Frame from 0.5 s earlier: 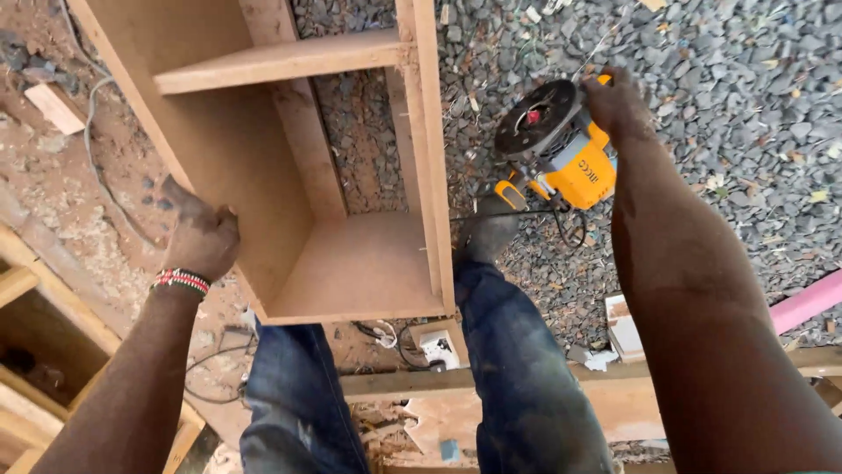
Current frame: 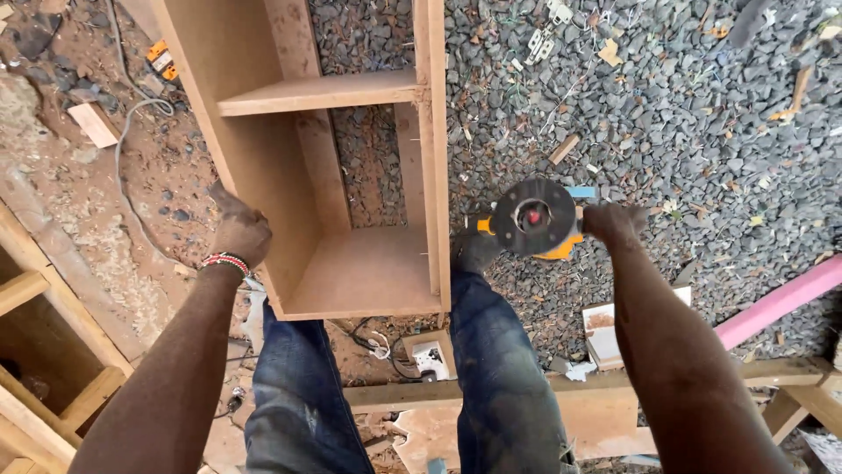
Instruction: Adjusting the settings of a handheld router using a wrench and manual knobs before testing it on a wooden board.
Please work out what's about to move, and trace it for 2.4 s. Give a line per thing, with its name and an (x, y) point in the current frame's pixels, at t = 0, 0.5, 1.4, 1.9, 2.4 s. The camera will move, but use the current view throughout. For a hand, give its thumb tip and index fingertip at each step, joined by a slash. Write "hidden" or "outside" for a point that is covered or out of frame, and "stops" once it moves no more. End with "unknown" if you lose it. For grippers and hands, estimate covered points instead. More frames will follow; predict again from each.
orange and black handheld router: (539, 221) (517, 270) outside outside outside
left hand: (259, 223)/(257, 220) (274, 229)/(277, 230) (262, 316)/(343, 277) (321, 401)/(355, 436) outside
right hand: (589, 230)/(596, 230) (562, 295)/(552, 302) outside unknown

